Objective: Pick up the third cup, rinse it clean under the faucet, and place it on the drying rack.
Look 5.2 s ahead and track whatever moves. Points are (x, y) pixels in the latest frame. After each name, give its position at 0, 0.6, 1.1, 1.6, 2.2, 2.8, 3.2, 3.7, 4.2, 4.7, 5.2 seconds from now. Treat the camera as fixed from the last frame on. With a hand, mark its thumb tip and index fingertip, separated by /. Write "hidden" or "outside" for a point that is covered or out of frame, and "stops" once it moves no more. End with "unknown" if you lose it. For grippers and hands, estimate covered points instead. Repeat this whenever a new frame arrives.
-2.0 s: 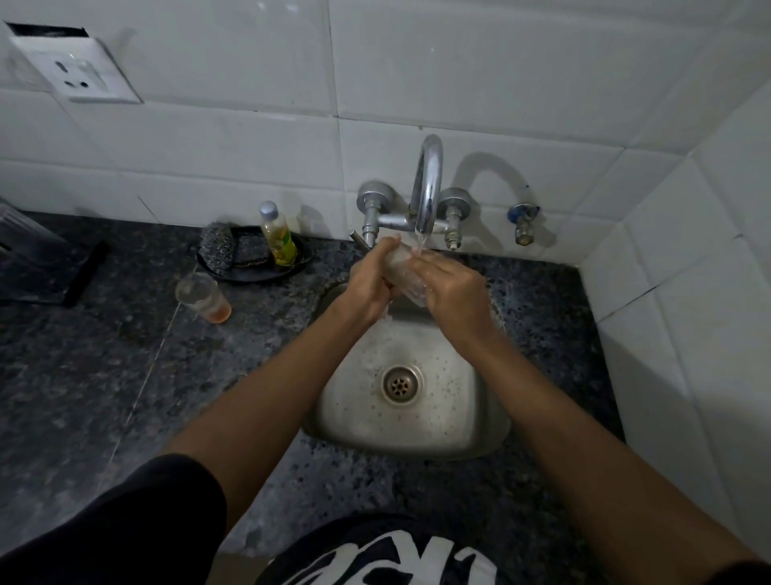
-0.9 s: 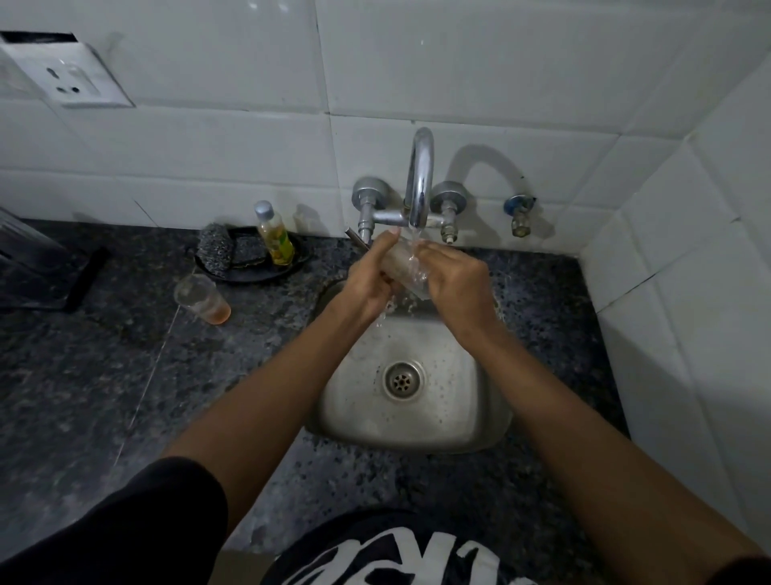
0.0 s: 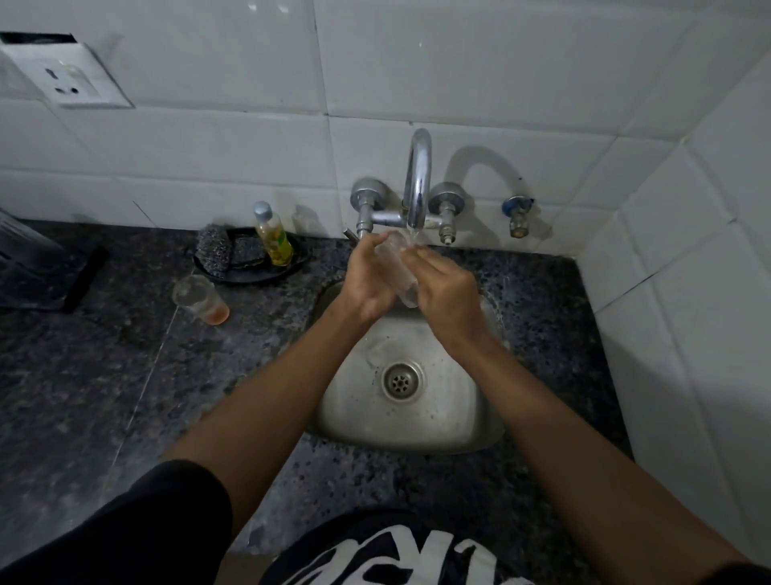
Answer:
clear glass cup: (399, 268) (406, 269) (408, 272) (408, 282) (421, 281) (430, 274) (428, 277) (425, 278) (428, 278) (428, 283) (424, 285)
left hand: (394, 235)/(415, 245) (403, 233)/(419, 247) (407, 239)/(413, 249) (397, 253)/(403, 244) (408, 283)/(410, 244) (403, 278)/(413, 241) (395, 282)/(403, 248) (398, 285)/(399, 248) (403, 281)/(406, 240) (399, 284)/(409, 249) (403, 284)/(409, 250)
right hand: (417, 273)/(410, 249) (423, 266)/(415, 249) (419, 261)/(418, 243) (402, 291)/(400, 277) (412, 304)/(424, 262) (415, 295)/(435, 257) (410, 293)/(429, 265) (411, 290)/(429, 264) (413, 300)/(433, 259) (414, 289)/(428, 278) (411, 306)/(431, 268)

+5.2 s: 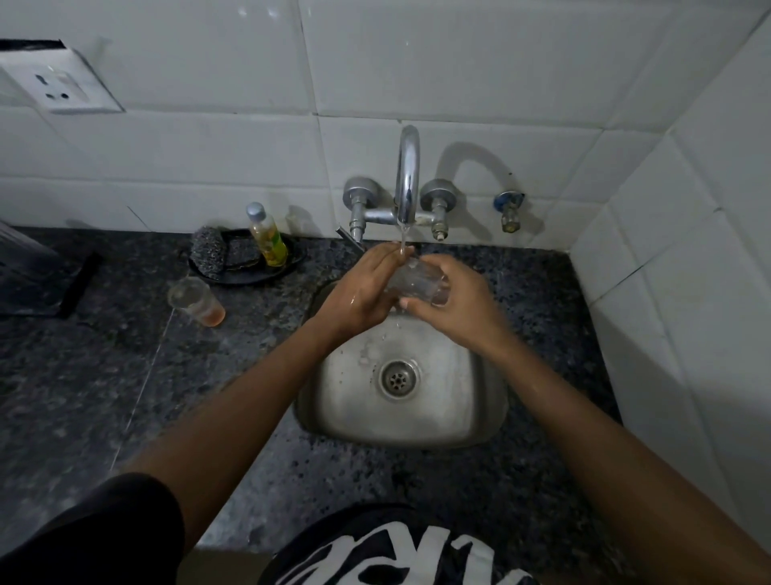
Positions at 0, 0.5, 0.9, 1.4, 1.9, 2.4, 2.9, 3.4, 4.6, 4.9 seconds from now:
clear glass cup: (417, 281) (412, 281) (402, 277) (398, 268) (392, 271) (395, 277) (393, 273) (398, 266) (395, 276) (394, 283)
left hand: (396, 281)/(401, 246) (404, 294)/(406, 254) (389, 264)/(414, 267) (398, 258)/(417, 263) (391, 262)/(409, 262) (392, 264)/(413, 268) (395, 253)/(419, 259) (390, 262)/(409, 262) (388, 263)/(414, 268) (391, 264)/(413, 275)
right hand: (404, 302)/(423, 263) (402, 305)/(416, 261) (401, 298)/(410, 257) (407, 290)/(392, 284) (397, 292)/(395, 273) (404, 290)/(401, 274) (420, 282)/(404, 277) (395, 291)/(399, 266) (410, 299)/(396, 288) (391, 309)/(387, 296)

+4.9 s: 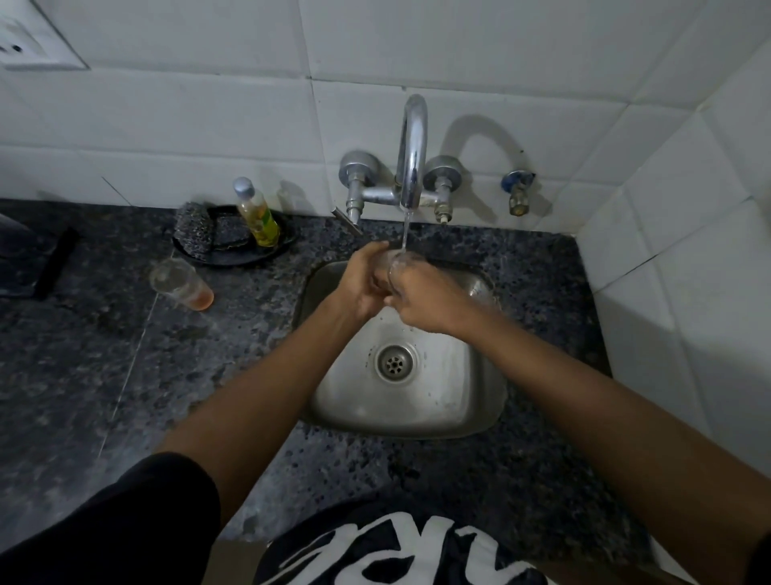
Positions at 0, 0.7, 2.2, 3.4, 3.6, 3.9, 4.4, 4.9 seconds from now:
clear glass cup: (394, 270) (378, 275) (405, 287) (408, 276) (411, 273) (412, 281) (418, 286) (433, 295)
left hand: (391, 249)/(415, 262) (377, 237)/(373, 238) (358, 219)/(356, 225) (356, 233)/(350, 220) (361, 258)/(347, 234) (361, 275)/(344, 246) (366, 281)/(349, 249) (378, 287)/(359, 252)
right hand: (390, 298)/(387, 284) (403, 276)/(406, 270) (386, 308)/(403, 269) (383, 295)/(408, 255) (384, 285)/(413, 249) (383, 286)/(417, 251) (388, 287)/(425, 249) (402, 296)/(437, 263)

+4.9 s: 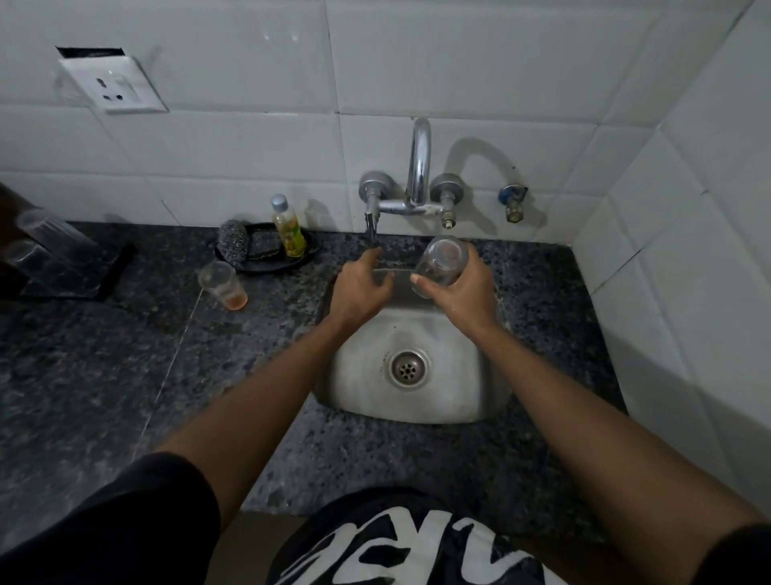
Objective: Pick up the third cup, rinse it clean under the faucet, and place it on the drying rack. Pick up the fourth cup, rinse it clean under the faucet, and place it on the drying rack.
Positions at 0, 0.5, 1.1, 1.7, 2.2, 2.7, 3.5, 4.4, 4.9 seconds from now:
clear glass cup: (438, 267) (418, 272) (185, 247) (74, 233) (85, 235) (83, 235) (87, 242) stops
clear glass cup with orange residue: (223, 286) (223, 286) (223, 286) (223, 286) (223, 286) (223, 286) (225, 278) (392, 261) (413, 235)
left hand: (393, 274)/(376, 249) (383, 285)/(368, 261) (186, 311)/(170, 296) (82, 321)/(43, 315) (81, 322)/(45, 316) (82, 323)/(45, 317) (204, 342)/(186, 322) (356, 264)/(338, 248) (371, 217)/(371, 232)
right hand: (413, 278)/(443, 252) (394, 289)/(420, 261) (155, 269)/(186, 239) (52, 252)/(76, 225) (67, 255)/(88, 228) (62, 257)/(89, 228) (187, 299)/(216, 258) (370, 273)/(394, 246) (393, 243)/(417, 217)

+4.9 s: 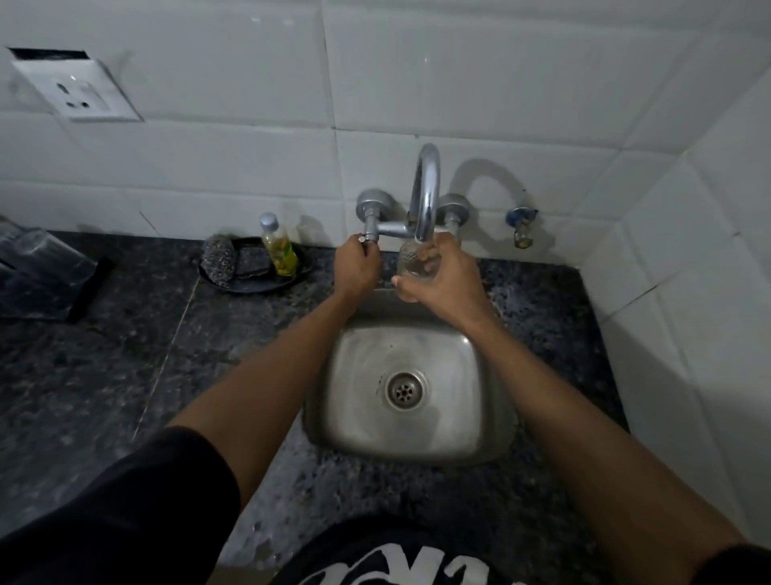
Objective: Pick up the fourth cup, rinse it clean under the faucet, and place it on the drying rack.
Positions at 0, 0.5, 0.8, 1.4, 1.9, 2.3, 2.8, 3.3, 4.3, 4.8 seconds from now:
left hand: (369, 241)/(369, 256) (369, 245)/(373, 256) (368, 247)/(375, 256) (389, 243)/(412, 255) (405, 242)/(421, 257) (401, 237)/(422, 255) (404, 247)/(419, 255) (390, 231)/(421, 261) (400, 241)/(428, 262) (398, 244)/(417, 259)
right hand: (394, 280)/(421, 250) (395, 282)/(420, 252) (396, 281)/(423, 248) (422, 282)/(423, 272) (411, 273)/(404, 273) (405, 281)/(401, 273) (407, 275)/(399, 269) (401, 288)/(391, 273) (402, 291)/(392, 278) (399, 282)/(389, 264)

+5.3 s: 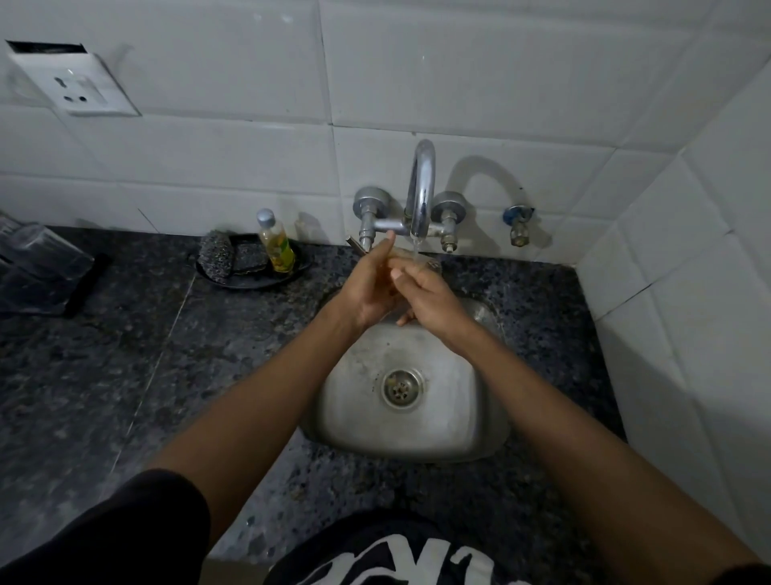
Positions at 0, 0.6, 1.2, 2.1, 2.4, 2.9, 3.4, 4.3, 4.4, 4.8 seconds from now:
clear glass cup with orange residue: (407, 265) (397, 272) (395, 276) (396, 278) (397, 277) (398, 276) (404, 280) stops
left hand: (401, 237)/(418, 264) (404, 259)/(387, 247) (395, 242)/(397, 253) (390, 248)/(411, 264) (393, 244)/(414, 258) (394, 234)/(424, 257) (403, 244)/(415, 258) (407, 241)/(421, 260) (407, 249)/(417, 263) (402, 251)/(411, 261)
right hand: (394, 271)/(382, 261) (426, 283)/(416, 294) (415, 280)/(409, 253) (421, 268)/(415, 253) (417, 266)/(409, 248) (414, 269)/(405, 252) (420, 269)/(413, 254) (414, 273)/(406, 255) (415, 272)/(409, 255) (421, 273)/(416, 253)

